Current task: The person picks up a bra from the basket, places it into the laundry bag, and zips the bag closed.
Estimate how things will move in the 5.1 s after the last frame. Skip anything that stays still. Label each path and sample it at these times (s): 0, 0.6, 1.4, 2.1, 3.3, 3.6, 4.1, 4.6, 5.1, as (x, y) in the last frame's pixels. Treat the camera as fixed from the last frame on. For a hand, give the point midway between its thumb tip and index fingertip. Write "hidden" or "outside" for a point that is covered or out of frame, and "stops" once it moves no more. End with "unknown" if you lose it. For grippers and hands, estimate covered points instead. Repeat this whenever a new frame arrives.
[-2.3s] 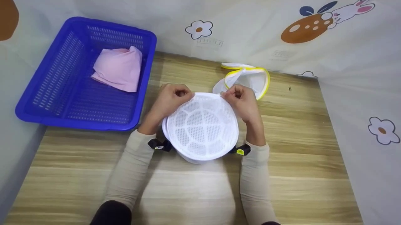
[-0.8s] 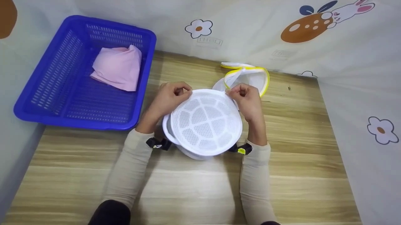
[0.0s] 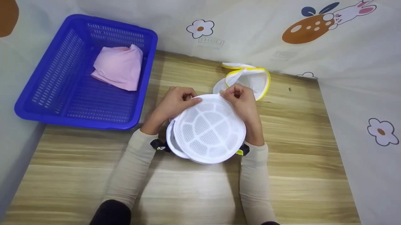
left hand: (197, 102) (196, 100) (195, 100) (194, 99) (192, 98) (192, 98) stops
right hand: (221, 96) (224, 97) (226, 98) (228, 97) (231, 98) (231, 98) stops

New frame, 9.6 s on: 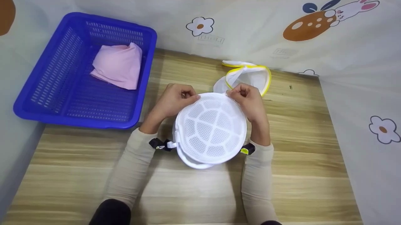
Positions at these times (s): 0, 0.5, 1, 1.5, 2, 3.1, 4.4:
left hand: (196, 100) (193, 99) (193, 99) (192, 98) (191, 98) (189, 96) (187, 95)
right hand: (228, 96) (230, 97) (230, 97) (232, 97) (233, 97) (236, 97) (237, 97)

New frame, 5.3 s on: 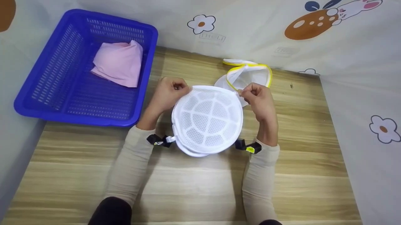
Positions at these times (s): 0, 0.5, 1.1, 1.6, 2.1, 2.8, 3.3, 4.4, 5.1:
white mesh laundry bag: (207, 120) (207, 118) (207, 117) (208, 116) (209, 116) (212, 125) (211, 129) (210, 126) (210, 126)
left hand: (187, 92) (185, 90) (184, 89) (184, 89) (189, 87) (197, 94) (195, 101) (193, 98) (192, 97)
right hand: (240, 96) (241, 95) (242, 95) (242, 95) (239, 94) (232, 94) (229, 96) (234, 96) (234, 96)

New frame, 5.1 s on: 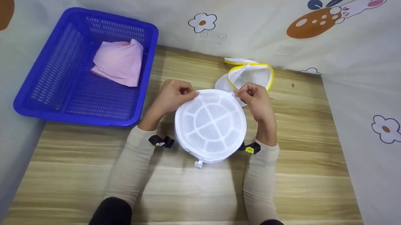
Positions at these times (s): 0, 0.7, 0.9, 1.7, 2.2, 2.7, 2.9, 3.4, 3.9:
white mesh laundry bag: (211, 126) (211, 125) (210, 125) (210, 123) (210, 123) (210, 121) (210, 119) stops
left hand: (193, 97) (193, 97) (193, 97) (191, 95) (191, 95) (190, 93) (189, 93) stops

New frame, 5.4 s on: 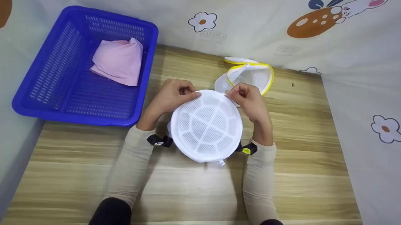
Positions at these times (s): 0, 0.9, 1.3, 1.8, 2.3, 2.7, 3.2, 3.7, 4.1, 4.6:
left hand: (195, 97) (192, 96) (191, 96) (190, 95) (190, 94) stops
right hand: (227, 96) (232, 96) (233, 97) (234, 96) (235, 96) (235, 97) stops

